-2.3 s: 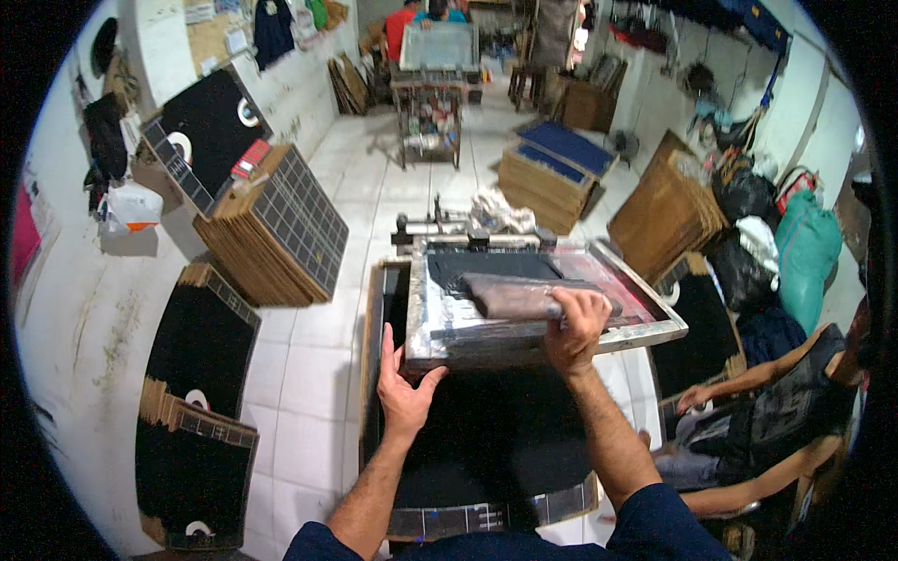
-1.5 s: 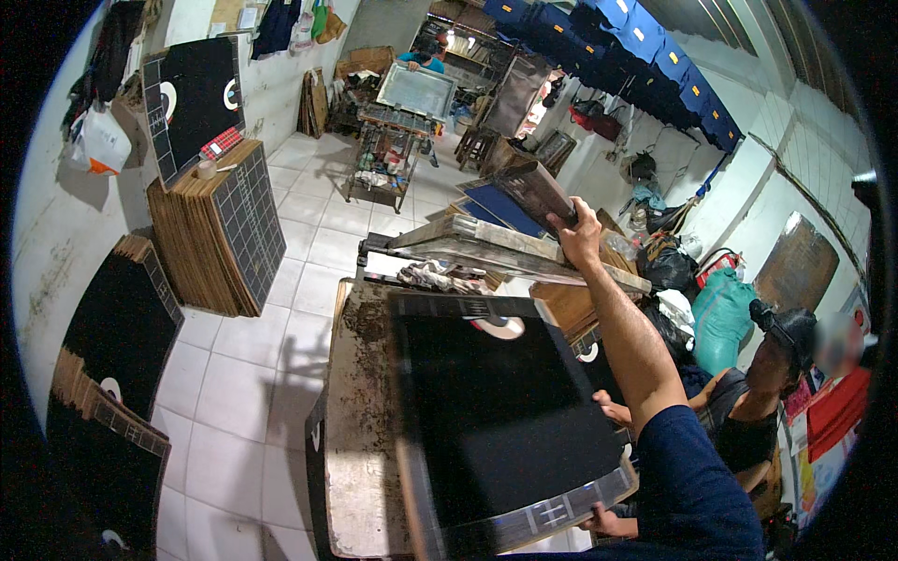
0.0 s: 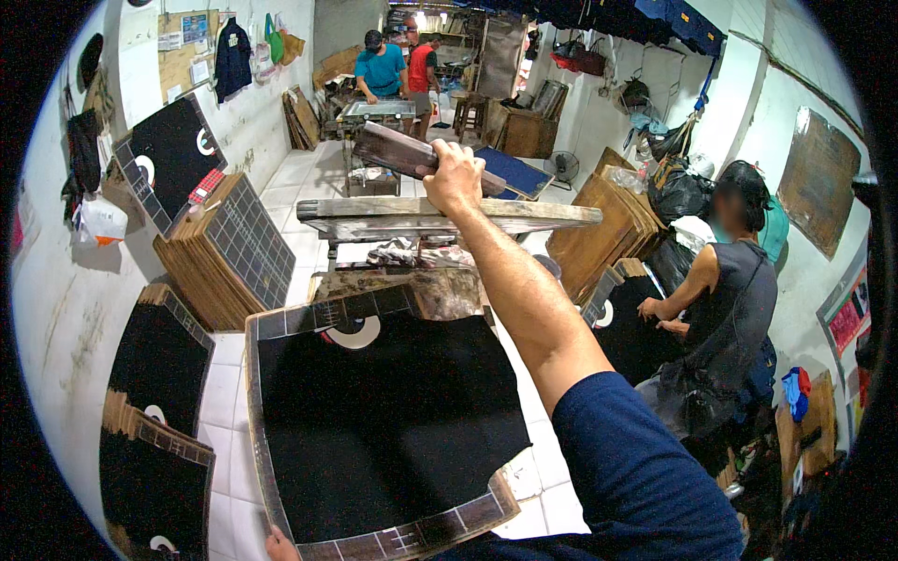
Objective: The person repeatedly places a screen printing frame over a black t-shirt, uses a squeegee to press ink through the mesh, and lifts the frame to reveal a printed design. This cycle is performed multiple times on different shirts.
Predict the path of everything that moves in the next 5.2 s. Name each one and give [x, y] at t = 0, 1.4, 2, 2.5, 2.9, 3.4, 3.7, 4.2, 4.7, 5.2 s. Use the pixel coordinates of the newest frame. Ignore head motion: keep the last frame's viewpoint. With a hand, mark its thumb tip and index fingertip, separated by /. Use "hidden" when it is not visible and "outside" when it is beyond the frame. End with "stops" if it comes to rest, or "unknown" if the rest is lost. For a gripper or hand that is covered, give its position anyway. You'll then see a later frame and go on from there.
screen printing frame: [449, 217] [423, 185] [429, 325] [423, 345] stops
wooden squeegee: [425, 157] hidden [420, 342] [408, 290] [407, 299] [406, 287] [413, 321] [415, 327] [414, 325] [407, 285]
black t-shirt on a board: [386, 421] [408, 415] [396, 416] stops
left hand: [279, 521]/[274, 529] [314, 508]/[280, 498] [311, 378]/[340, 384] [376, 442]/[328, 408] [374, 444]/[328, 410] [376, 445]/[329, 411] [375, 444]/[329, 410] [369, 436]/[323, 403] stops
right hand: [425, 176]/[434, 147] [428, 122]/[441, 106] [437, 347]/[425, 329] [411, 295]/[405, 285] [412, 305]/[407, 295] [407, 296]/[405, 283] [419, 323]/[413, 312] [416, 329]/[415, 317] [418, 328]/[414, 311] [408, 291]/[406, 279]

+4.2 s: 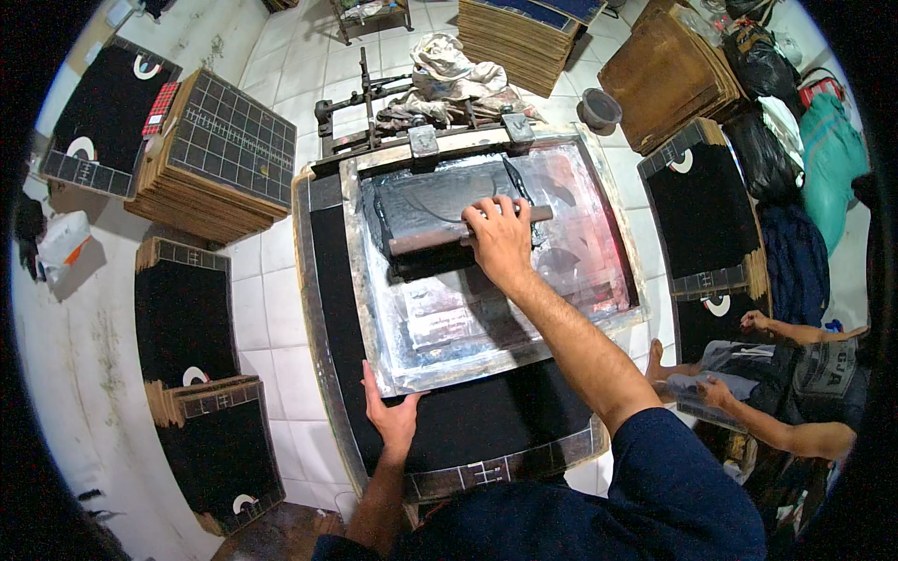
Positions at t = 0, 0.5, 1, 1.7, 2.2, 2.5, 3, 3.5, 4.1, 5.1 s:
screen printing frame: [488, 255] [489, 261] [489, 256] [511, 249] [523, 75] [491, 39] [489, 38] [467, 45] [483, 33] [469, 53]
wooden squeegee: [470, 231] [468, 227] [448, 161] [499, 318] outside outside hidden hidden hidden hidden
black t-shirt on a board: hidden hidden hidden hidden hidden hidden hidden [356, 374] [334, 378] [479, 304]
left hand: [426, 387]/[362, 360] [425, 393]/[362, 367] [425, 393]/[357, 367] [398, 383]/[312, 346] [369, 447]/[368, 449] [399, 471]/[402, 472] [404, 485]/[401, 484] [350, 499]/[346, 498] outside [346, 477]/[363, 483]
right hand: [471, 232]/[468, 218] [474, 231]/[465, 206] [451, 169]/[445, 152] [539, 314]/[530, 297] [518, 2]/outside outside outside outside outside outside

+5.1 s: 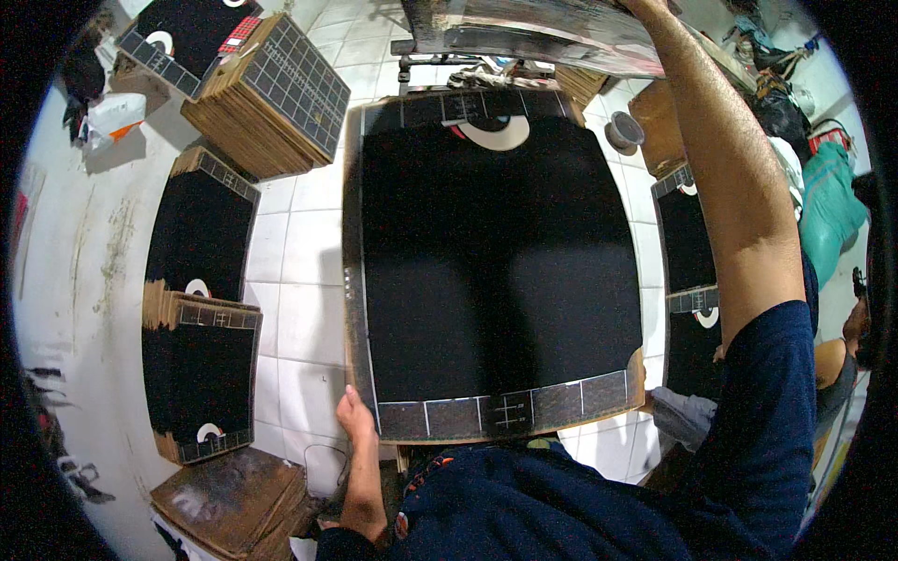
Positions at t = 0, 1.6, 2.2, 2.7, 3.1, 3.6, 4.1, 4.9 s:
screen printing frame: [547, 35] [569, 33] [542, 187] [522, 200] stops
wooden squeegee: hidden hidden [542, 211] [510, 126] [497, 124] [510, 169] [509, 129] [511, 143]
black t-shirt on a board: [494, 266] [481, 272] stops
left hand: [346, 388]/[360, 400] [377, 390]/[340, 376] [398, 254]/[425, 258] [454, 309]/[403, 271] stops
right hand: outside outside [553, 213]/[548, 198] [513, 134]/[508, 119] [495, 134]/[495, 120] [512, 170]/[508, 157] [507, 135]/[504, 124] [505, 152]/[510, 137]

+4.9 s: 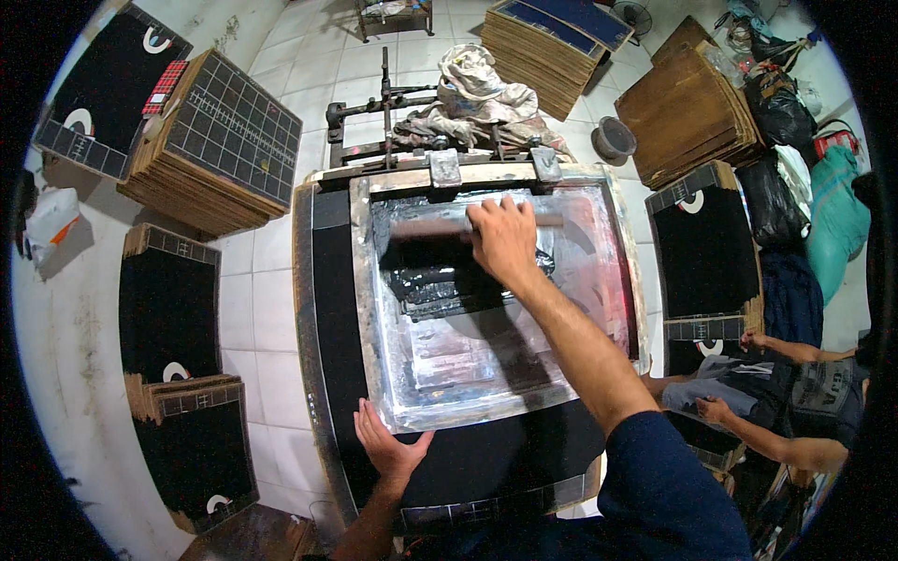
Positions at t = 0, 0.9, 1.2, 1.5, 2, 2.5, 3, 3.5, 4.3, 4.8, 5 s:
screen printing frame: [494, 295] [494, 295] [494, 295] [494, 295] [500, 298] [500, 297] [502, 290] [531, 288] [547, 240] [561, 240] [557, 221]
wooden squeegee: [477, 226] [467, 193] [490, 286] [488, 283] [491, 251] [465, 178] [492, 295] [514, 390] [586, 325] [600, 325] [623, 286]
black t-shirt on a board: [449, 365] [449, 365] [449, 365] [449, 365] [449, 365] [449, 365] [449, 365] [449, 365] [469, 385] [462, 411] [462, 411]
left hand: [430, 429]/[367, 401] [431, 429]/[369, 403] [431, 428]/[369, 400] [427, 421]/[363, 394] [424, 426]/[362, 396] [426, 432]/[360, 399] [424, 425]/[354, 393] [399, 428]/[302, 403] [342, 428]/[320, 402] [312, 437]/[302, 427] [337, 462]/[327, 455]
right hand: [471, 238]/[476, 218] [471, 205]/[465, 185] [496, 289]/[488, 272] [498, 288]/[490, 273] [492, 264]/[489, 239] [465, 195]/[462, 167] [506, 308]/[493, 289] [552, 396]/[549, 385] [595, 335]/[627, 322] [608, 333]/[643, 322] [617, 299]/[659, 277]

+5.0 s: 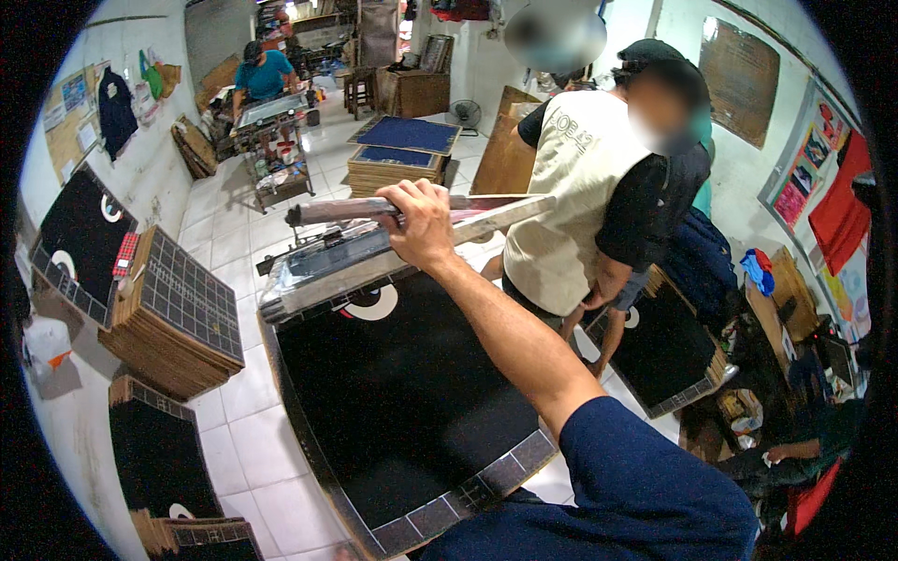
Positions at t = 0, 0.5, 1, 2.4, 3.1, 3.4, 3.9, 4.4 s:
screen printing frame: [400, 250] [404, 220] [402, 202] [356, 211] [368, 204] [370, 195] [371, 198] [358, 185]
wooden squeegee: [376, 209] [366, 172] [359, 150] [339, 152] [343, 150] [351, 139] [345, 140] hidden
black t-shirt on a board: hidden hidden hidden [291, 457] [369, 437] [369, 435] [424, 413] [414, 413]
left hand: [348, 539]/[337, 538] [414, 533]/[402, 529] [423, 559]/[411, 557] [376, 559]/[360, 548] outside outside [378, 538]/[367, 543] [373, 534]/[342, 541]
right hand: [383, 218]/[381, 197] [372, 185]/[376, 160] [371, 171]/[381, 140] [345, 167]/[346, 135] [348, 165]/[352, 134] [356, 149]/[361, 121] [362, 147]/[365, 119] [350, 120]/[356, 95]

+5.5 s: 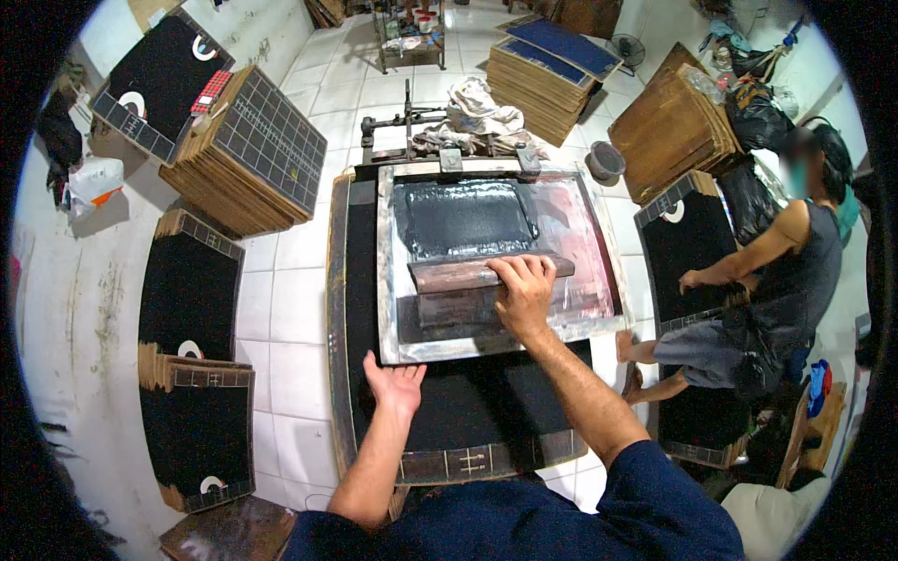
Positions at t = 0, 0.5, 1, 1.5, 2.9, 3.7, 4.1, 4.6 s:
screen printing frame: [498, 259] [486, 258] [486, 258] [486, 258] [494, 259] [501, 259] [520, 206] [537, 89]
wooden squeegee: [491, 273] [466, 183] [477, 227] [466, 189] [472, 205] [497, 278] [520, 179] [508, 2]
left hand: [366, 345]/[395, 345] [431, 379]/[380, 345] [432, 379]/[380, 346] [428, 382]/[379, 348] [419, 372]/[368, 344] [425, 366]/[364, 327] [354, 322]/[303, 290] [393, 484]/[389, 484]
right hand: [504, 282]/[492, 261] [467, 192]/[464, 178] [483, 234]/[476, 217] [469, 199]/[467, 183] [473, 212]/[470, 191] [501, 292]/[494, 268] [540, 197]/[538, 170] [536, 25]/outside

